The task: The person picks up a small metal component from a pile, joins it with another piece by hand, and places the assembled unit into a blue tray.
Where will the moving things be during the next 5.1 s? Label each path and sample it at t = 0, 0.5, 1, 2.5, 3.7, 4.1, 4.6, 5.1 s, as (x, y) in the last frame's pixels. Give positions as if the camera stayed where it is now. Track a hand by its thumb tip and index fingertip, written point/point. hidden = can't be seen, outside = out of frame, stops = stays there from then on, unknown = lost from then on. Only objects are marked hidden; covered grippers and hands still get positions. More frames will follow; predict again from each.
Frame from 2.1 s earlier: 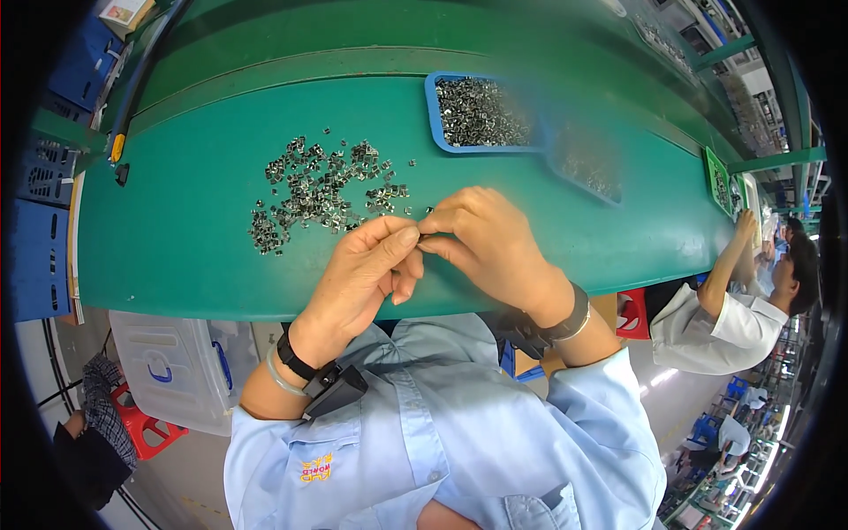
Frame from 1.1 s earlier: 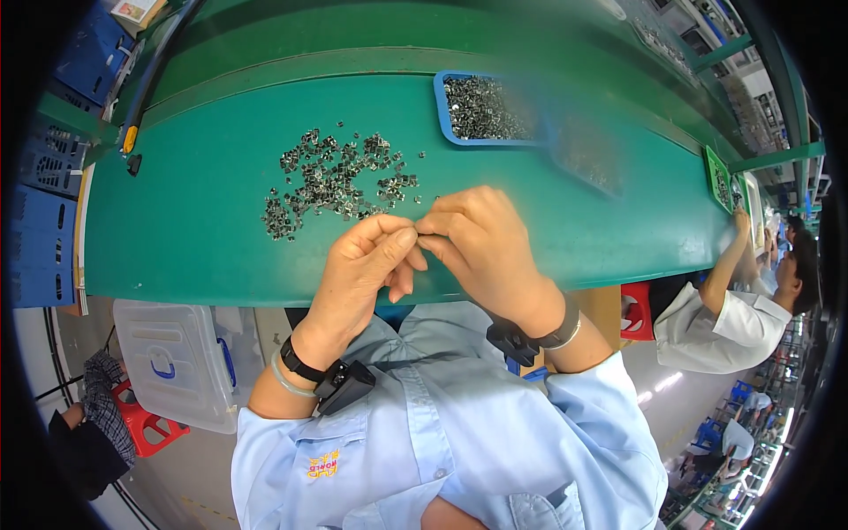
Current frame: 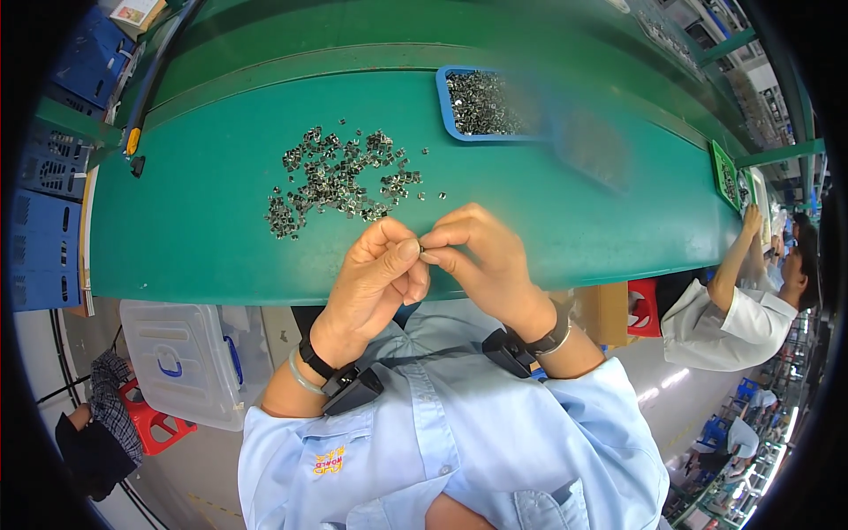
small metal component: (421, 246) (425, 239) (426, 254) (544, 111) hidden hidden hidden hidden
small metal component: (441, 195) (441, 195) (441, 195) (441, 195) (423, 237) (421, 239) (418, 249) (416, 246)
left hand: (406, 238)/(409, 252) (405, 228)/(412, 242) (408, 239)/(418, 251) (392, 232)/(407, 238) (410, 232)/(423, 238) (406, 234)/(418, 239) (404, 240)/(410, 247) (399, 237)/(404, 249)

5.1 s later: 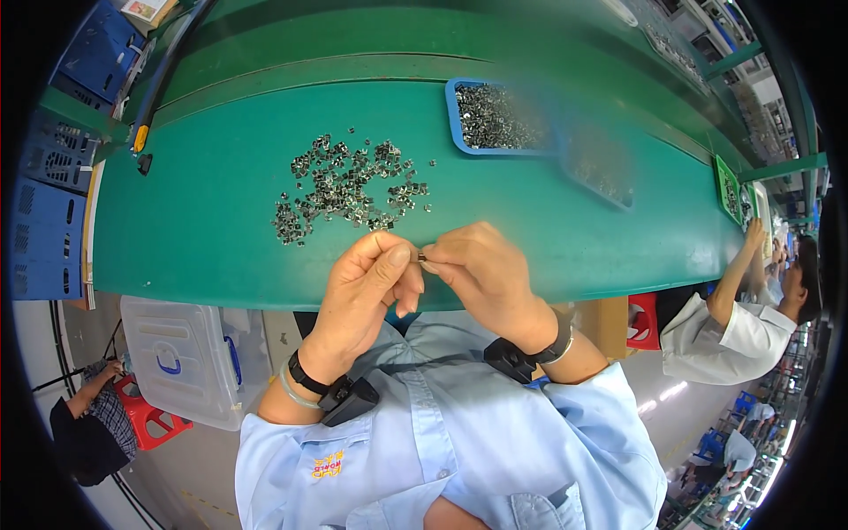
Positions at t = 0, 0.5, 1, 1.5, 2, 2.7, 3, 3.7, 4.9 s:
small metal component: (421, 257) (419, 267) (420, 267) (420, 268) (472, 219) hidden hidden hidden hidden
small metal component: (432, 163) (432, 163) (432, 163) (432, 163) (432, 163) (433, 163) (428, 183) (427, 227) (423, 245)
left hand: (405, 249)/(409, 260) (400, 255)/(414, 270) (406, 257)/(413, 269) (405, 251)/(413, 268) (400, 245)/(414, 258) (387, 240)/(402, 249) (391, 242)/(406, 250) (416, 229)/(425, 231) (409, 242)/(426, 244)
right hand: (430, 267)/(430, 257) (430, 278)/(430, 267) (429, 276)/(429, 264) (429, 276)/(431, 266) (480, 220)/(487, 215) (440, 175)/(441, 162) (439, 194)/(438, 178) (438, 235)/(428, 219) (435, 253)/(438, 238)

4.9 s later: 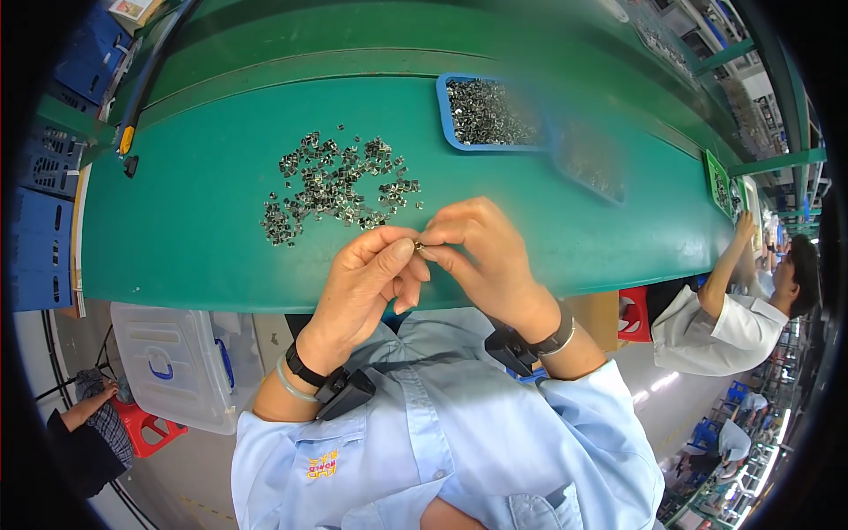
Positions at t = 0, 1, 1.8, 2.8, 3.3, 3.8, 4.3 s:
small metal component: (417, 245) (422, 253) (425, 258) (426, 269) (422, 265) (427, 267) hidden
left hand: (403, 241)/(419, 243) (405, 247)/(413, 256) (409, 252)/(412, 259) (406, 252)/(412, 267) (403, 250)/(412, 266) (408, 256)/(416, 267) (379, 241)/(394, 242)
right hand: (429, 252)/(432, 237) (427, 264)/(431, 248) (427, 266)/(431, 254) (427, 274)/(430, 264) (424, 274)/(430, 263) (426, 272)/(432, 262) (514, 145)/(519, 135)

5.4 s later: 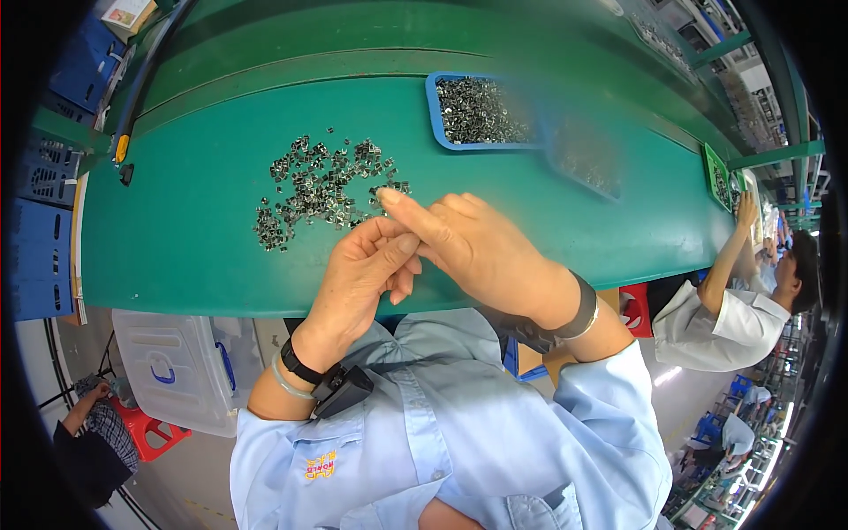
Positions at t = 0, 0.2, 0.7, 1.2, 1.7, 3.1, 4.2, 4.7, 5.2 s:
small metal component: (414, 232) (415, 237) (420, 240) (419, 249) (420, 253) (422, 263) (422, 268) (423, 262) hidden
left hand: (406, 233)/(414, 236) (402, 236)/(411, 238) (409, 238)/(416, 241) (405, 243)/(415, 247) (408, 247)/(416, 252) (397, 255)/(408, 263) (405, 253)/(410, 269) (404, 258)/(411, 265) (387, 252)/(398, 252)
right hand: (423, 253)/(389, 205) (422, 250)/(405, 197) (431, 248)/(431, 230) (428, 257)/(431, 241) (434, 261)/(433, 251) (425, 271)/(430, 259) (424, 273)/(430, 265) (423, 270)/(430, 262) (501, 135)/(502, 125)

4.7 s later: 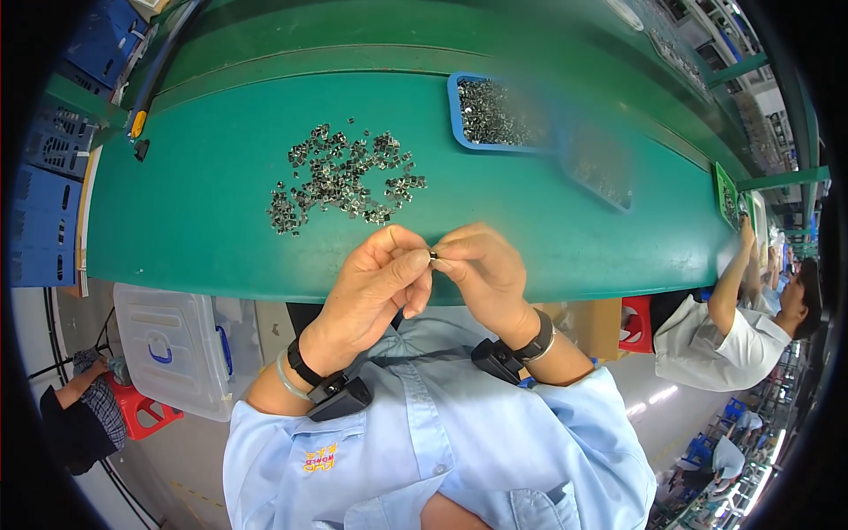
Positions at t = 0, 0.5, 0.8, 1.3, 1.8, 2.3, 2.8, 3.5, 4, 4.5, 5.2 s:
small metal component: hidden hidden hidden (432, 197) (430, 229) (419, 239) (416, 248) stops
left hand: (416, 249)/(422, 256) (398, 243)/(408, 244) (390, 242)/(401, 245) (399, 233)/(412, 236) (426, 235)/(430, 236) (413, 245)/(421, 243) (411, 259)/(414, 258) (398, 241)/(415, 252) (399, 241)/(409, 251) stops
right hand: (433, 263)/(440, 255) (516, 137)/(518, 127) (456, 174)/(461, 163) (437, 205)/(441, 190) (436, 242)/(434, 225) (430, 247)/(429, 230) (426, 255)/(422, 239) stops

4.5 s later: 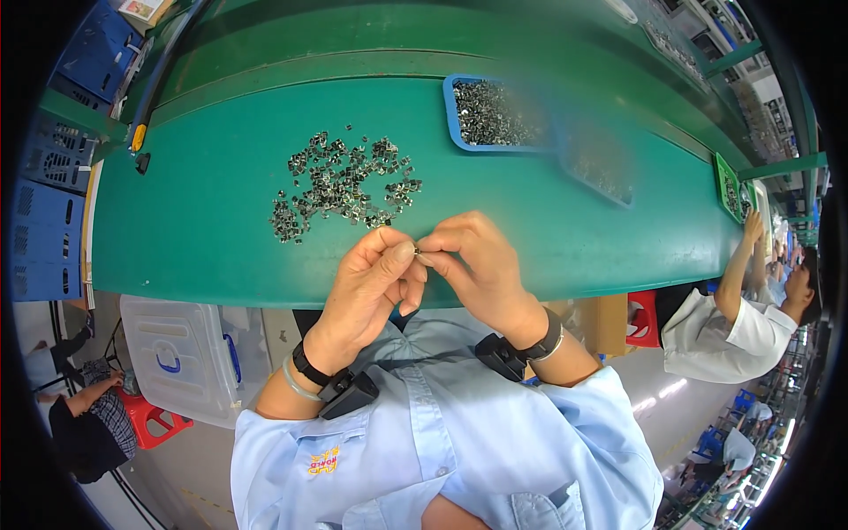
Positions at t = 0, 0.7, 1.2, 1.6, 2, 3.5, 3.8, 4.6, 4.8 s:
small metal component: (416, 250) (420, 253) (422, 262) (422, 268) (426, 264) hidden hidden hidden hidden
small metal component: hidden hidden hidden hidden hidden (445, 193) (434, 232) (423, 246) (422, 250)
left hand: (402, 242)/(413, 252) (404, 245)/(409, 255) (402, 250)/(416, 255) (403, 254)/(412, 263) (404, 248)/(413, 263) (386, 242)/(399, 251) (420, 231)/(430, 232) (408, 240)/(417, 247) (407, 241)/(414, 248)
right hand: (424, 259)/(427, 246) (426, 259)/(429, 248) (426, 267)/(430, 258) (426, 271)/(429, 262) (427, 271)/(432, 262) (455, 201)/(454, 190) (441, 239)/(440, 222) (430, 250)/(433, 239) (428, 256)/(432, 244)

